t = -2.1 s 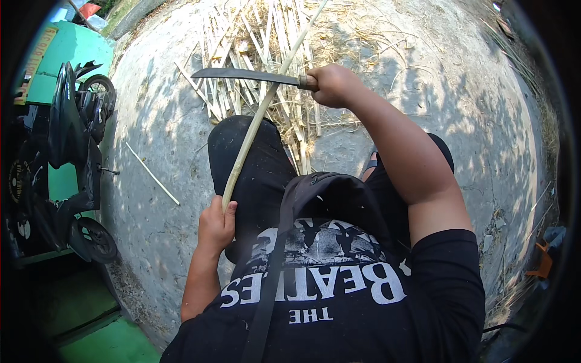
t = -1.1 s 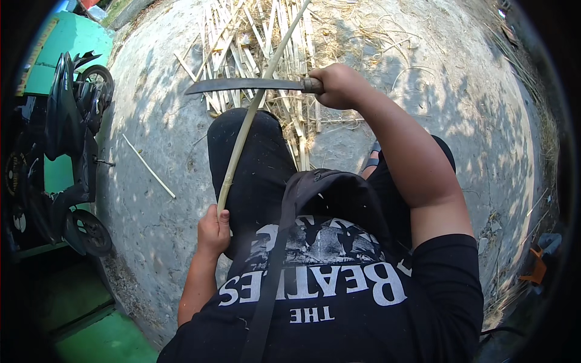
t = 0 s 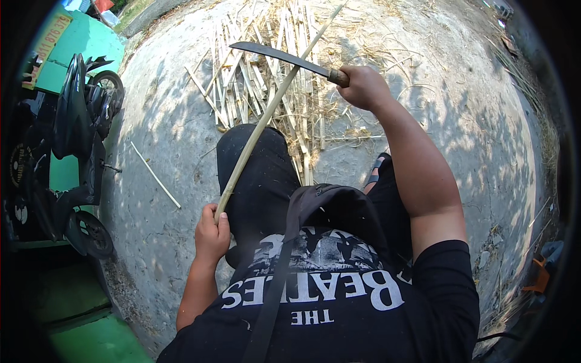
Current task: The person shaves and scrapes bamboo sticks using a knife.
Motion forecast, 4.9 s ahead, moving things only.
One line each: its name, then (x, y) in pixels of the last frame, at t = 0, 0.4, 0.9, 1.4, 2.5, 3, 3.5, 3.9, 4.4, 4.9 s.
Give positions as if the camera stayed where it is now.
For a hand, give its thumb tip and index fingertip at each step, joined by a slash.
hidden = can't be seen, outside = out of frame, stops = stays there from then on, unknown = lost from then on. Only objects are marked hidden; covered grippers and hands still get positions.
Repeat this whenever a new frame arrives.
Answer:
machete with wooden handle: (291, 59) (281, 73) (334, 87) (275, 90) (292, 89) (268, 116) (265, 108) (281, 76) (270, 97) (259, 126)
long thin bamboo strip: (271, 108) (276, 96) (293, 91) (282, 87) (292, 114) (275, 108) (264, 113) (270, 110) (271, 111) (265, 116)
left hand: (223, 213)/(217, 208) (227, 205)/(226, 209) (231, 195)/(232, 198) (231, 192)/(228, 202) (244, 201)/(236, 207) (238, 195)/(233, 204) (235, 199)/(229, 209) (235, 199)/(228, 208) (233, 200)/(226, 209) (228, 207)/(228, 225)
right hand: (340, 85)/(345, 82) (341, 89)/(344, 85) (379, 127)/(387, 119) (329, 101)/(338, 95) (336, 115)/(339, 110) (321, 119)/(328, 115) (321, 117)/(324, 114) (330, 104)/(334, 100) (324, 114)/(326, 110) (318, 126)/(321, 122)

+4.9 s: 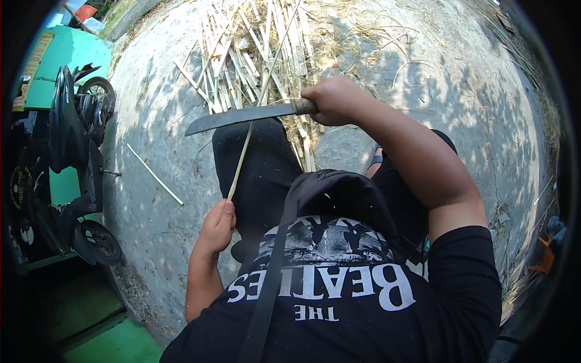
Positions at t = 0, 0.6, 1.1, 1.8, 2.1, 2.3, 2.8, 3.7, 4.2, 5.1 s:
machete with wooden handle: (254, 113) (269, 90) (286, 53) (259, 109) (271, 78) (266, 115) (269, 113) (278, 84) (289, 64) (273, 77)
long thin bamboo strip: (260, 103) (268, 103) (271, 102) (273, 107) (273, 115) (276, 116) (278, 116) (262, 124) (259, 124) (278, 105)
left hand: (229, 201)/(231, 219) (232, 200)/(230, 214) (228, 206)/(232, 222) (227, 220)/(227, 233) (224, 228)/(228, 244) (224, 229)/(225, 244) (223, 231)/(220, 243) (196, 241)/(197, 254) (196, 241)/(194, 252) (225, 210)/(222, 224)
right hand: (317, 109)/(319, 104) (327, 99)/(325, 96) (332, 82)/(336, 78) (322, 97)/(324, 92) (329, 90)/(330, 86) (331, 98)/(328, 93) (334, 96)/(331, 90) (344, 84)/(341, 79) (354, 73)/(353, 69) (338, 87)/(339, 81)

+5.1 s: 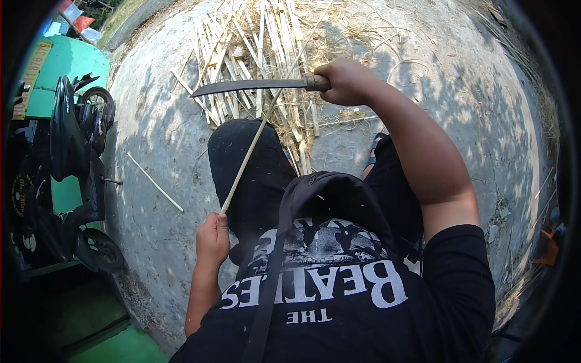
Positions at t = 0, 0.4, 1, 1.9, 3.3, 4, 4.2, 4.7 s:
machete with wooden handle: (263, 83) (256, 113) (244, 138) (242, 145) (241, 130) (258, 58) (268, 52) (276, 40)
long thin bamboo strip: (270, 111) (273, 117) (267, 116) (256, 115) (256, 110) (257, 107) stops
left hand: (222, 214)/(220, 228) (230, 211)/(224, 223) (234, 207)/(230, 221) (233, 203)/(232, 218) stops
right hand: (327, 90)/(328, 84) (316, 106)/(316, 101) (302, 115)/(305, 109) (297, 111)/(301, 107) (296, 109)/(299, 105) (315, 79)/(320, 76) (324, 76)/(324, 73) (321, 75)/(323, 72)

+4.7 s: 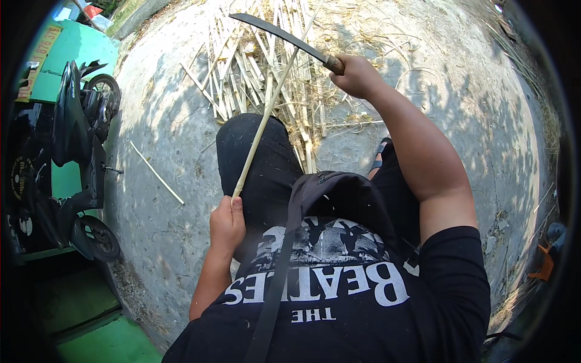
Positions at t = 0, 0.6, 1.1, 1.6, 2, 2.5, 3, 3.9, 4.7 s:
machete with wooden handle: (290, 38) (294, 36) (296, 32) (262, 98) (259, 90) (268, 76) (281, 53) (262, 117) (257, 85)
long thin bamboo strip: (272, 102) (268, 110) (267, 110) (267, 110) (265, 108) (267, 107) (269, 111) (270, 115) (267, 109)
left hand: (238, 197)/(234, 211) (224, 218)/(225, 233) (227, 215)/(227, 226) (228, 213)/(227, 225) (229, 214)/(228, 225) (229, 212)/(226, 223) (227, 221)/(225, 233) stops
right hand: (333, 76)/(335, 73) (340, 71)/(341, 70) (338, 72)/(339, 67) (323, 98)/(324, 95) (319, 99)/(319, 95) (326, 90)/(326, 87) (340, 79)/(338, 75) (327, 102)/(325, 98) (320, 96)/(322, 92)

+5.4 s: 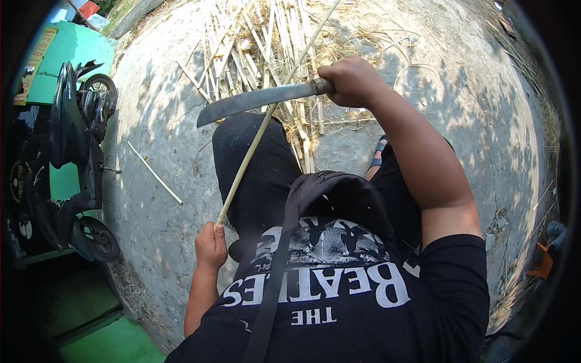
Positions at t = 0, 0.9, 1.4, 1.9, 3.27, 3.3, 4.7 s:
machete with wooden handle: (266, 96) (265, 82) (297, 27) (409, 14) (396, 5) (393, 3) (385, 12)
long thin bamboo strip: (271, 110) (268, 111) (265, 114) (266, 115) (258, 64) (257, 64) (193, 28)
left hand: (219, 223)/(217, 232) (212, 234)/(211, 241) (209, 235)/(207, 244) (209, 238)/(207, 246) (216, 158)/(214, 164) (217, 155)/(214, 161) (160, 135)/(168, 138)
right hand: (329, 87)/(330, 83) (334, 79)/(338, 76) (355, 60)/(355, 57) (396, 51)/(401, 53) (382, 35)/(390, 41) (381, 34)/(389, 41) (363, 34)/(371, 43)

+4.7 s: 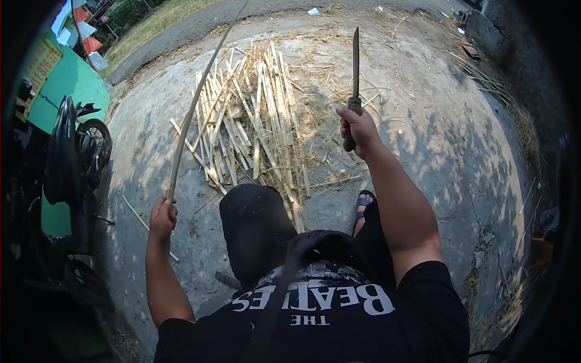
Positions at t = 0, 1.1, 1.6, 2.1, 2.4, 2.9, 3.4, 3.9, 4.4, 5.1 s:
machete with wooden handle: (356, 85) (301, 75) (260, 143) (247, 179) (248, 173) (358, 81) (245, 192) (242, 188) (258, 153) (252, 180)
long thin bamboo strip: (195, 100) (260, 33) (220, 148) (245, 213) (243, 213) (241, 180) (253, 199) (251, 201) (251, 198) (250, 206)
left hand: (166, 198)/(173, 202) (299, 102)/(300, 94) (169, 172)/(131, 168) (180, 227)/(166, 201) (191, 227)/(183, 216) (208, 253)/(204, 262) (235, 248)/(234, 258) (234, 247)/(232, 258) stops
right hand: (338, 109)/(345, 115) (315, 144)/(316, 134) (320, 194)/(310, 175) (316, 211)/(301, 197) (325, 210)/(307, 195) (355, 112)/(358, 105) (301, 185)/(298, 175) (297, 186)/(293, 179) (307, 174)/(303, 168) (303, 184)/(300, 178)

